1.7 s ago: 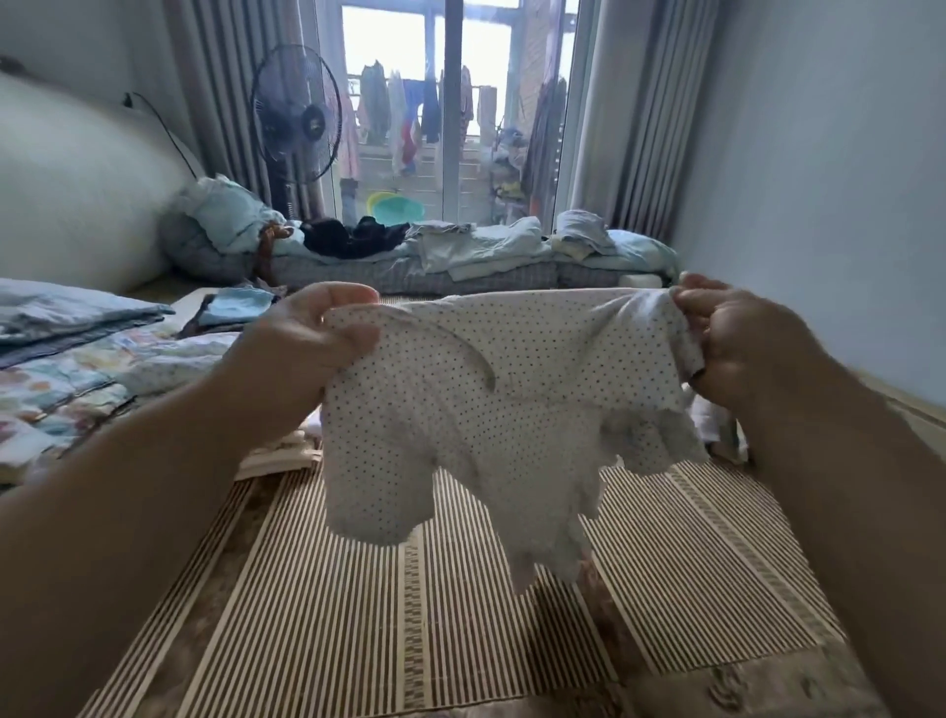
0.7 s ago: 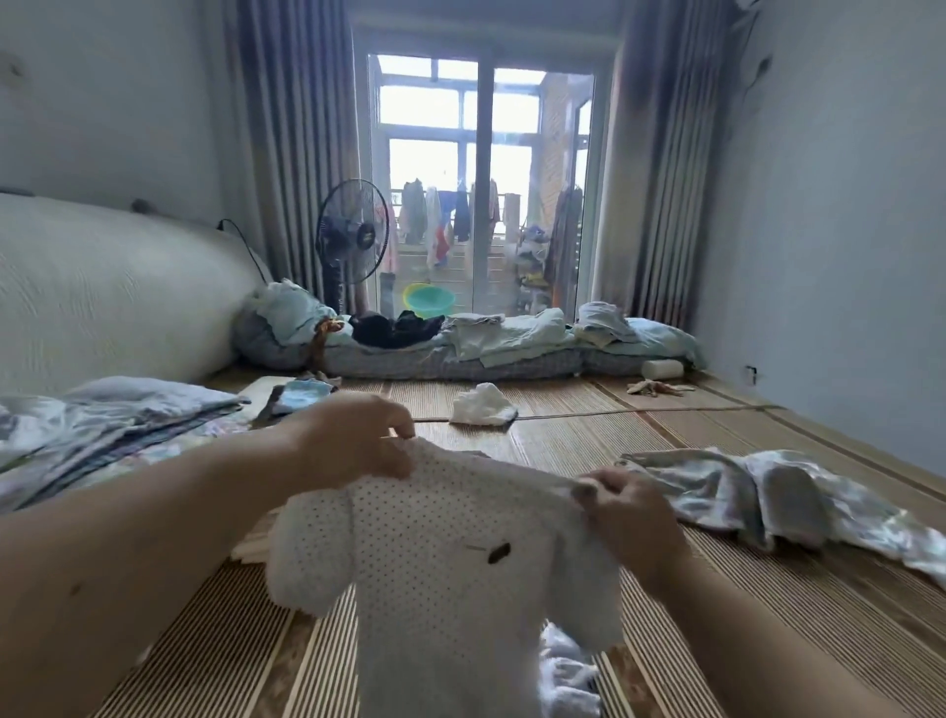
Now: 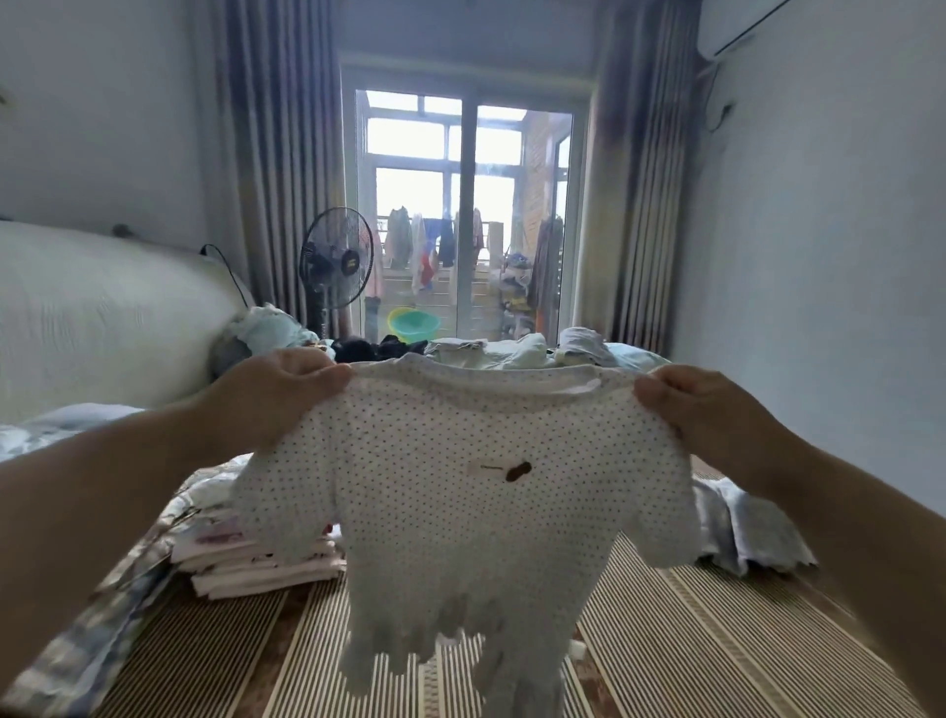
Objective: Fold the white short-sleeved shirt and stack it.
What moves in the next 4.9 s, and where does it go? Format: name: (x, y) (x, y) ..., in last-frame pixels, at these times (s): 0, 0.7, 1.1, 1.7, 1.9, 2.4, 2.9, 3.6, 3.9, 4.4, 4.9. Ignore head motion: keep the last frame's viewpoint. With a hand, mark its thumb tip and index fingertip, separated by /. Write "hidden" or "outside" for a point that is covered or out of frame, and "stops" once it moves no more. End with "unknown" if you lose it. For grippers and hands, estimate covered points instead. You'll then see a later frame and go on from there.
white polka-dot short-sleeved shirt: (473, 511) (497, 656) (494, 684) (495, 692) (498, 683) (501, 698) (497, 640) (488, 687) (493, 698) (503, 698) (510, 695)
left hand: (359, 367)/(347, 396) (397, 510)/(388, 534) (411, 556)/(391, 579) (357, 591)/(350, 596) (423, 565)/(416, 572) (429, 589)/(411, 599) (428, 538)/(434, 508) outside outside outside outside
right hand: (630, 375)/(626, 407) (567, 508)/(571, 516) (540, 549)/(549, 555) (597, 580)/(599, 576) (552, 577)/(558, 574) (526, 587)/(537, 589) (545, 526)/(544, 514) (528, 706)/(541, 672) (549, 646)/(513, 617) outside outside

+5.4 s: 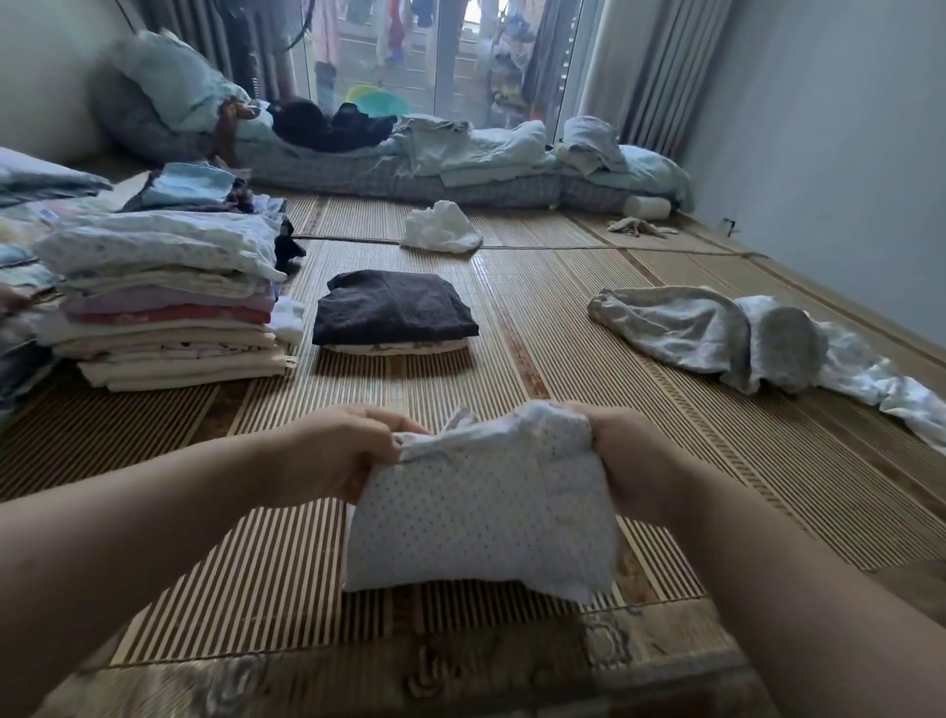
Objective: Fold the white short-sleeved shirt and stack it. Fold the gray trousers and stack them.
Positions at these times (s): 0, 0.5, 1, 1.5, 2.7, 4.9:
white polka-dot short-sleeved shirt: (485, 506) (434, 501) (439, 498) (459, 510) (406, 312) (396, 299)
gray patterned trousers: (709, 338) (709, 338) (709, 338) (709, 338) (709, 338) (677, 363)
white floral long-sleeved shirt: (879, 378) (879, 378) (879, 378) (879, 378) hidden (833, 362)
left hand: (397, 468)/(435, 463) (421, 465)/(424, 408) (390, 472)/(365, 477) (419, 506)/(424, 449) (397, 296)/(380, 275) (697, 402)/(701, 402)
right hand: (542, 408)/(513, 436) (455, 443)/(432, 389) (462, 479)/(478, 480) (495, 515)/(479, 451) (404, 298)/(423, 276) (794, 424)/(794, 441)

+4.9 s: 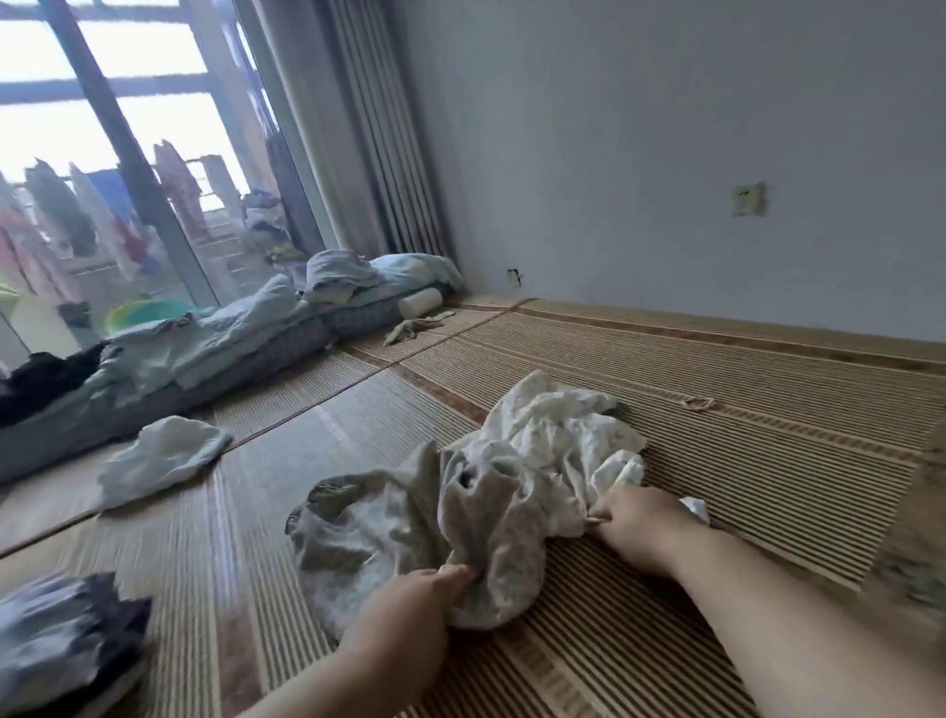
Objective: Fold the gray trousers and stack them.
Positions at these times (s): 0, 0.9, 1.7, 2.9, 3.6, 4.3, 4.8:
gray patterned trousers: (421, 533) outside outside outside outside outside (153, 623)
white floral long-sleeved shirt: (569, 441) hidden outside hidden hidden hidden hidden
right hand: (590, 523)/(598, 552) outside (436, 594)/(437, 573) outside outside outside unknown

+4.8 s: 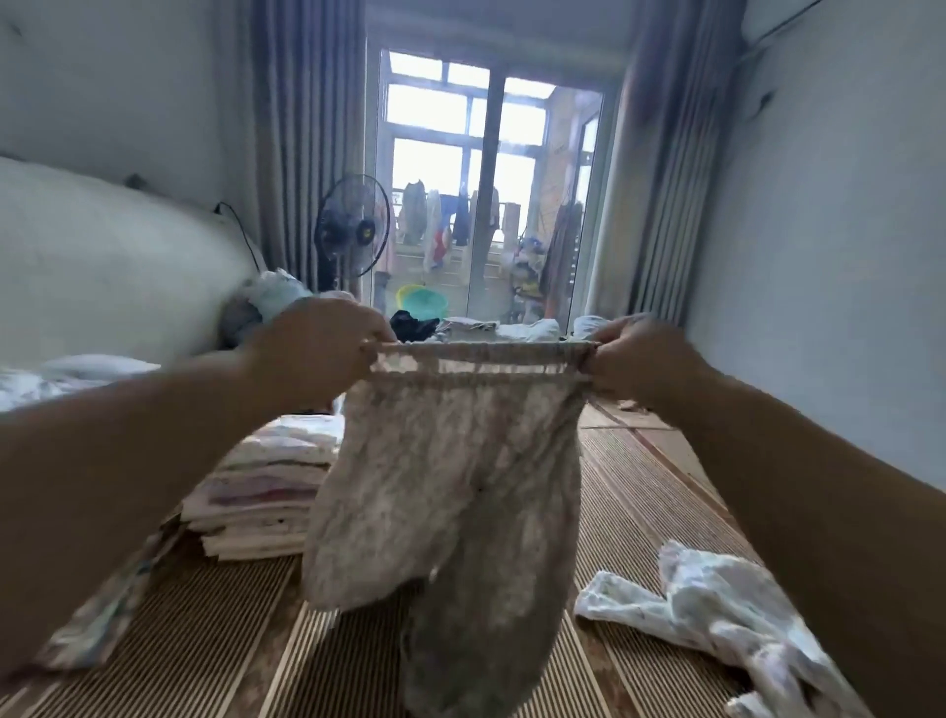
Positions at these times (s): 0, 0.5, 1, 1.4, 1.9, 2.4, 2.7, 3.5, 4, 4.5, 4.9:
gray patterned trousers: (458, 503) (526, 426) (516, 416) (475, 405) (461, 398) (482, 397) (464, 423) (538, 512) (596, 380) (570, 666) (582, 674)
right hand: (581, 364)/(572, 365) (667, 227)/(669, 216) (665, 237)/(657, 244) (636, 238)/(605, 217) (600, 216)/(641, 233) (516, 206)/(549, 236) (502, 191)/(505, 239) (603, 289)/(600, 283) (661, 265)/(652, 246) outside (649, 688)/(622, 660)

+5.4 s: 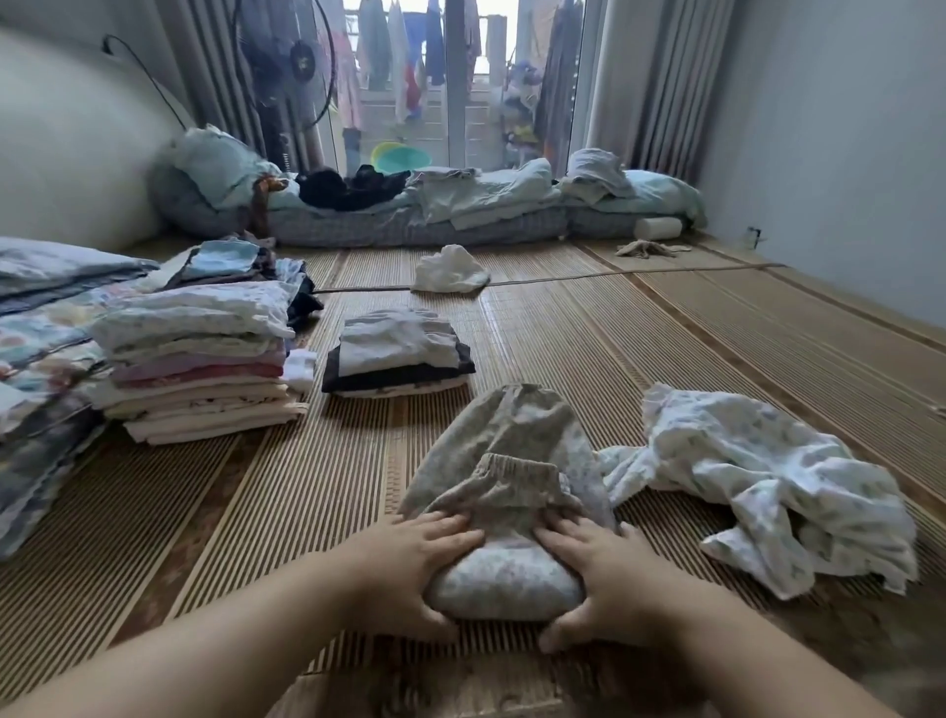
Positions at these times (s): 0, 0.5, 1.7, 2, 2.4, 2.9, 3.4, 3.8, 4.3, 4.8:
gray patterned trousers: (507, 518) (511, 550) (493, 519) (488, 515) (497, 528) (426, 310) (414, 332) (412, 332) (384, 334) (384, 334)
left hand: (455, 625)/(494, 519) (411, 598)/(401, 610) (456, 487)/(406, 447) (445, 527)/(401, 457) (453, 542)/(457, 481) (372, 322)/(383, 274) (404, 316)/(387, 301) (406, 328)/(380, 296) (533, 452)/(522, 366) (733, 550)/(730, 462)
right hand: (533, 634)/(521, 514) (615, 563)/(630, 575) (535, 499)/(591, 480) (517, 509)/(531, 484) (546, 547)/(525, 476) (458, 323)/(454, 267) (417, 312)/(435, 309) (407, 312)/(434, 291) (528, 442)/(551, 364) (761, 522)/(805, 452)

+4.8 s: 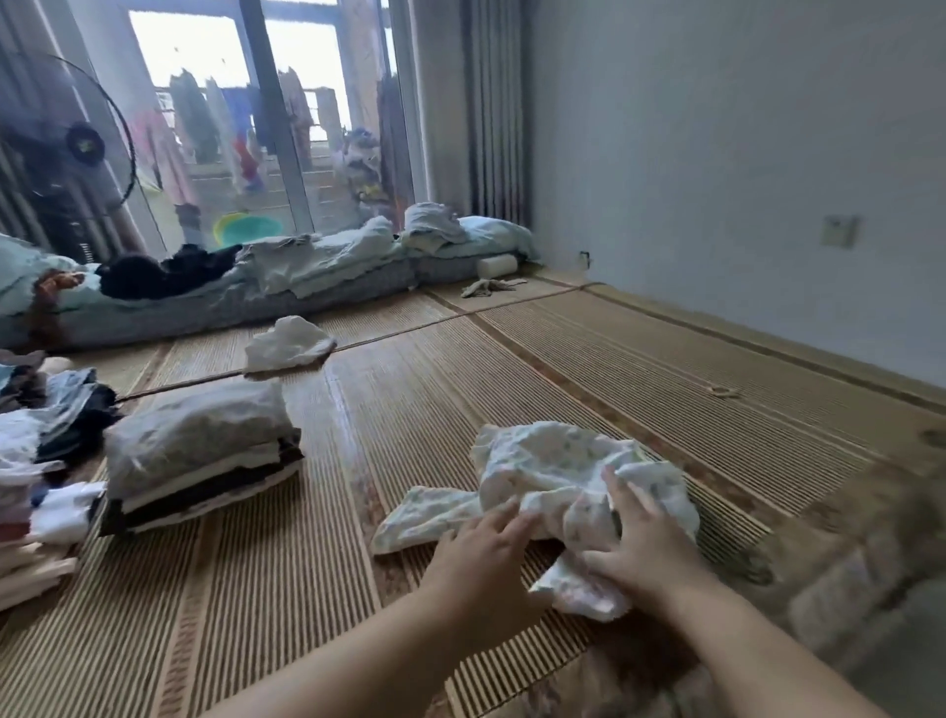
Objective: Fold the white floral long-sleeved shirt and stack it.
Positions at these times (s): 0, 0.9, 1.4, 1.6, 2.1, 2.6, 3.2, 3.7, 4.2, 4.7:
white floral long-sleeved shirt: (569, 496) (517, 555) (72, 572) (89, 556) outside outside outside outside (205, 602) (295, 590)
left hand: (549, 592)/(538, 498) (434, 432)/(460, 422) (57, 419)/(143, 393) outside outside unknown
right hand: (574, 550)/(602, 467) (471, 445)/(479, 474) (184, 182)/(85, 126) (242, 200)/(194, 187) (18, 337)/(38, 363) outside (83, 144)/(211, 177) outside/(213, 69) (310, 342)/(333, 348) (355, 454)/(373, 459)

